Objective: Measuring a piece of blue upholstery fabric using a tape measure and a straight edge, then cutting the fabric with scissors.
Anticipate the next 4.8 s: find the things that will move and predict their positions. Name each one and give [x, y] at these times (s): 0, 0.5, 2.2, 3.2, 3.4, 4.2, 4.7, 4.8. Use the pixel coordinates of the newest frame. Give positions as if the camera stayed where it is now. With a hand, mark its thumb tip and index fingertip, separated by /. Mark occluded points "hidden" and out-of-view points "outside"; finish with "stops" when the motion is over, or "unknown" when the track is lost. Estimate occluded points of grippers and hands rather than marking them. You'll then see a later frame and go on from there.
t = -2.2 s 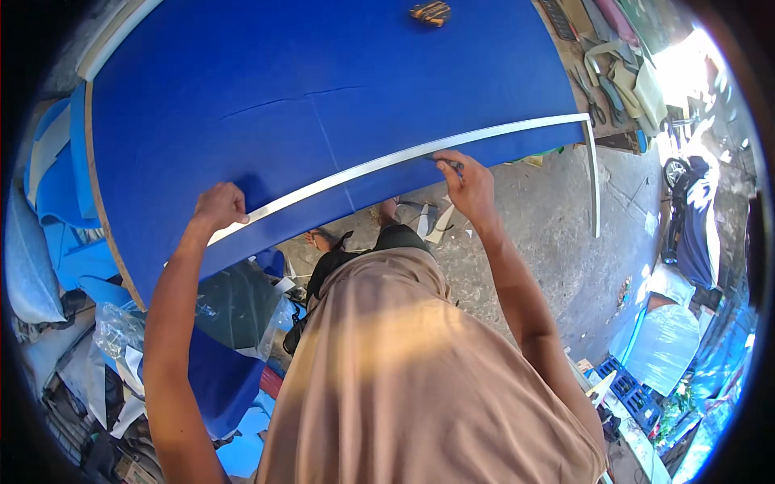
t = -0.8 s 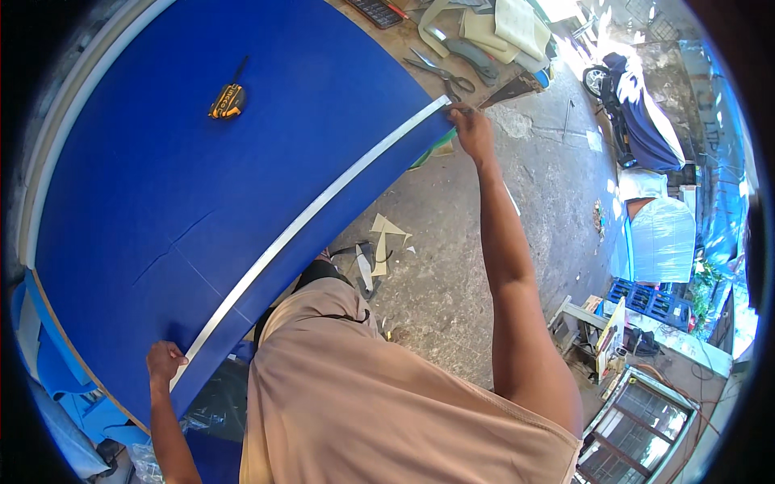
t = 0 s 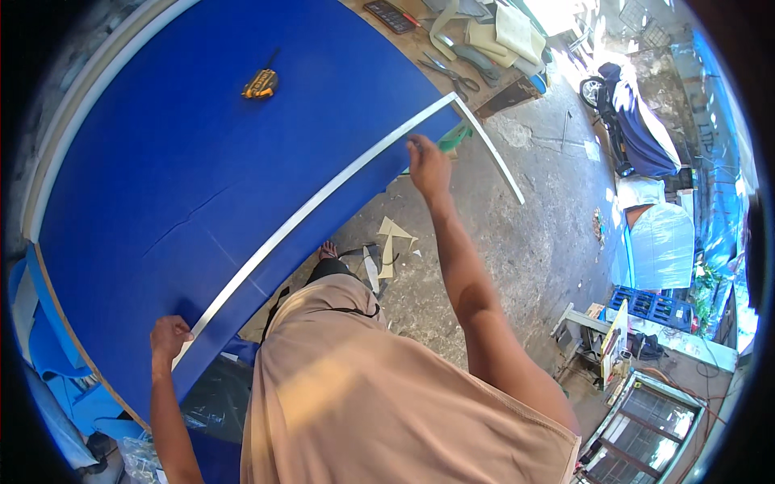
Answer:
L-shaped metal straight edge: [305, 211] [289, 224] [440, 320] [189, 317] [216, 283] [243, 273] [234, 279] [233, 277]
dark marking pen: [412, 142] [417, 206] hidden [306, 202] [322, 188] [313, 207] [308, 211] [306, 211]
left hand: [188, 340]/[186, 336] [204, 331]/[197, 317] [481, 381]/[466, 369] [183, 333]/[172, 325] [199, 300]/[192, 294] [219, 305]/[228, 315] [176, 370]/[167, 356] [174, 369]/[167, 358]
right hand: [413, 146]/[412, 140] [414, 186]/[411, 187] unknown

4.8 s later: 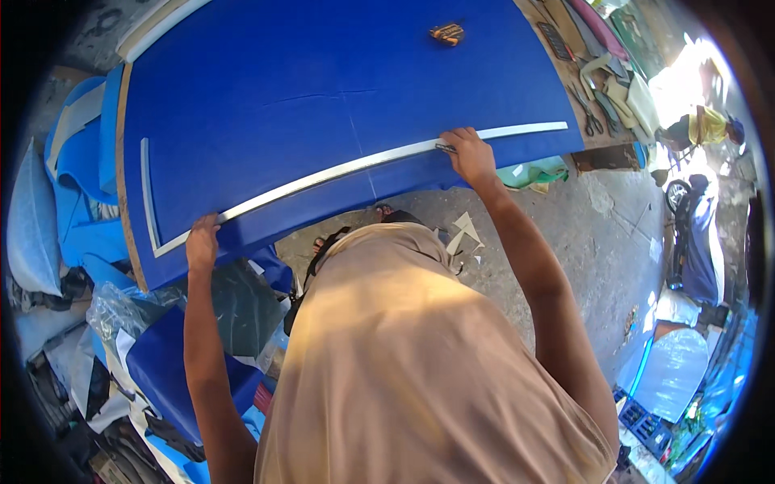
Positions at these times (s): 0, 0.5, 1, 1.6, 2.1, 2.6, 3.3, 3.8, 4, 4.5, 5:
L-shaped metal straight edge: [345, 168] [358, 162] [334, 171] [325, 175] [337, 171] [346, 167] [333, 174] [320, 177] [318, 177] [298, 185] [263, 198]
dark marking pen: [444, 148] [435, 148] [444, 148] [448, 146] [445, 145] [438, 145] [448, 147] [454, 145] [458, 143] [461, 138] [207, 173]
left hand: [215, 232]/[215, 217] [211, 227]/[212, 213] [216, 228]/[216, 215] [218, 226]/[218, 215] [216, 228]/[217, 217] [213, 229]/[213, 217] [218, 231]/[219, 223] [220, 226]/[222, 219] [222, 224]/[224, 216] [229, 217]/[229, 212] [236, 212]/[234, 208]
right hand: [454, 152]/[445, 137] [449, 153]/[443, 137] [449, 150]/[443, 136] [456, 151]/[444, 136] [455, 150]/[444, 135] [453, 150]/[445, 140] [453, 148]/[445, 138] [462, 149]/[448, 134] [468, 148]/[452, 133] [457, 143]/[454, 124] [185, 168]/[198, 163]

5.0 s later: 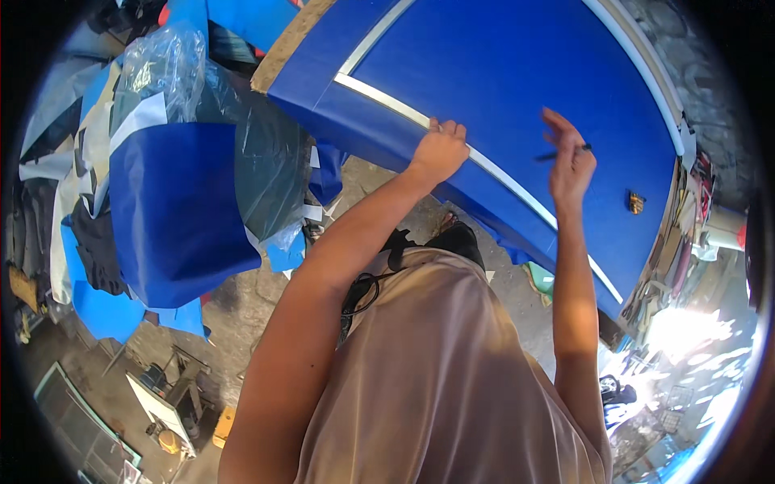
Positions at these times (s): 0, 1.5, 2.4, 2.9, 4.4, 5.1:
L-shaped metal straight edge: [494, 169] [366, 66] [393, 96] [388, 96] [495, 370] [563, 430]
dark marking pen: [563, 152] [328, 90] [387, 114] [397, 115] [558, 390] [569, 467]
left hand: [456, 145]/[453, 138] [475, 150]/[472, 142] [468, 157]/[467, 143] [464, 160]/[458, 143] [394, 381]/[396, 368] [476, 305]/[488, 294]
right hand: [566, 131]/[547, 122] [347, 93]/[339, 85] [395, 117]/[388, 109] [412, 123]/[409, 117] [558, 382]/[559, 372] [580, 471]/[585, 456]

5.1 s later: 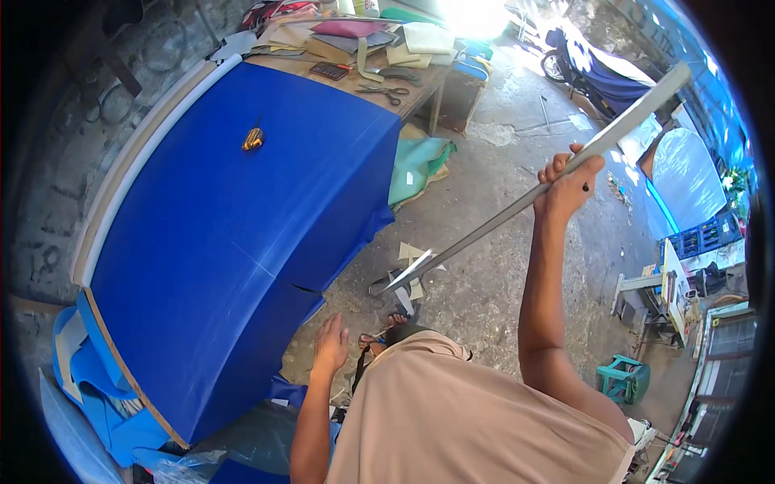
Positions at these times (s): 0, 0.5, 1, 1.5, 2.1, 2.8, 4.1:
L-shaped metal straight edge: [515, 208] [492, 124] [466, 110] [454, 104] stops
dark marking pen: [585, 188] [497, 89] [448, 70] [438, 60] [381, 77] [394, 72] hidden
large black-handled scissors: [385, 92] [385, 92] [385, 92] [384, 100] [353, 131] [378, 152] [304, 282]
large blue upholstery fabric sheet: [236, 224] [236, 224] [236, 224] [236, 224] [236, 224] [236, 224] [262, 247]
left hand: [344, 335]/[338, 319] [321, 281]/[320, 277] [378, 107]/[377, 117] [381, 100]/[376, 111] [351, 138]/[351, 143] [364, 164]/[369, 158] [297, 290]/[301, 306]
right hand: [597, 157]/[569, 149] [483, 87]/[485, 92] [444, 81]/[446, 85] [434, 75]/[440, 70] [397, 96]/[394, 95] [410, 147]/[395, 157] [334, 293]/[324, 285]

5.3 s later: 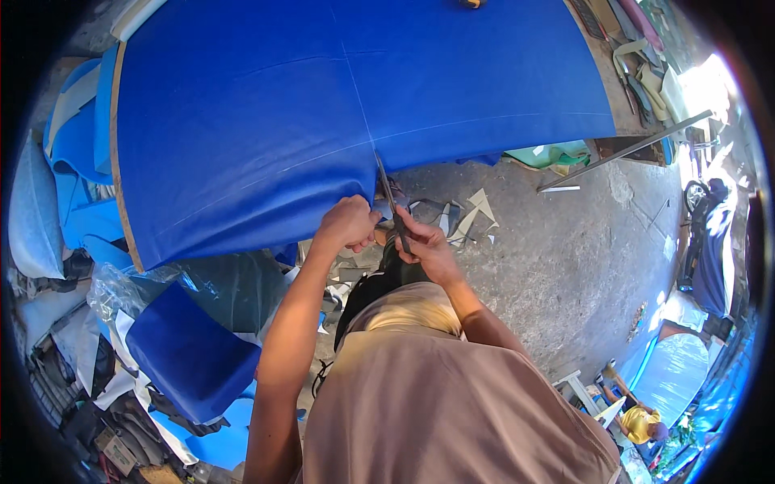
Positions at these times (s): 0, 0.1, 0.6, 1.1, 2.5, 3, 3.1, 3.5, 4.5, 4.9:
large black-handled scissors: [392, 206] [391, 205] [390, 200] [390, 197] [184, 289] [188, 305] [190, 307] [189, 316] [179, 299] [176, 287]
large blue upholstery fabric sheet: [351, 97] [351, 97] [351, 97] [353, 96] [305, 113] [304, 128] [304, 134] [297, 157] [288, 166] [289, 164]
left hand: [374, 216]/[365, 239] [375, 216]/[365, 239] [376, 217]/[367, 237] [379, 217]/[367, 236] [169, 260]/[174, 261] [176, 274]/[179, 272] [175, 276]/[177, 271] [169, 282]/[175, 269] [165, 287]/[173, 271] [164, 288]/[174, 270]
right hand: [401, 242]/[397, 210] [399, 242]/[396, 208] [396, 236]/[393, 201] [396, 234]/[393, 199] [191, 315]/[188, 290] [194, 330]/[194, 307] [196, 332]/[196, 309] [196, 346]/[193, 318] [184, 331]/[181, 303] [179, 316]/[178, 289]

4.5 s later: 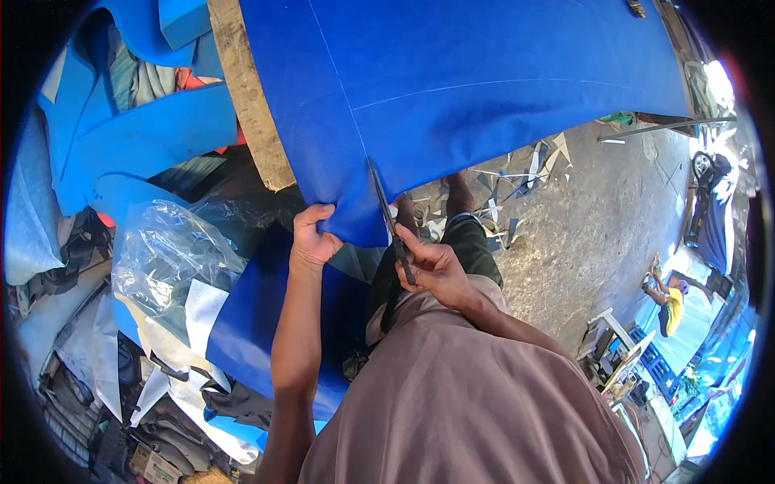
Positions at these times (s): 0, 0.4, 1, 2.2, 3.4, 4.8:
large black-handled scissors: [390, 223] [384, 203] [378, 188] [530, 204] [707, 149] [689, 106]
large blue upholstery fabric sheet: [448, 79] [448, 75] [445, 77] [450, 4] stops
left hand: [327, 212]/[344, 184] [325, 214]/[344, 183] [325, 216]/[347, 182] [387, 183]/[352, 158] [655, 109]/[654, 84] unknown
right hand: [403, 276]/[396, 228] [395, 252]/[388, 206] [388, 233]/[381, 188] [538, 251]/[530, 208] [708, 171]/[708, 166] [699, 109]/[689, 105]

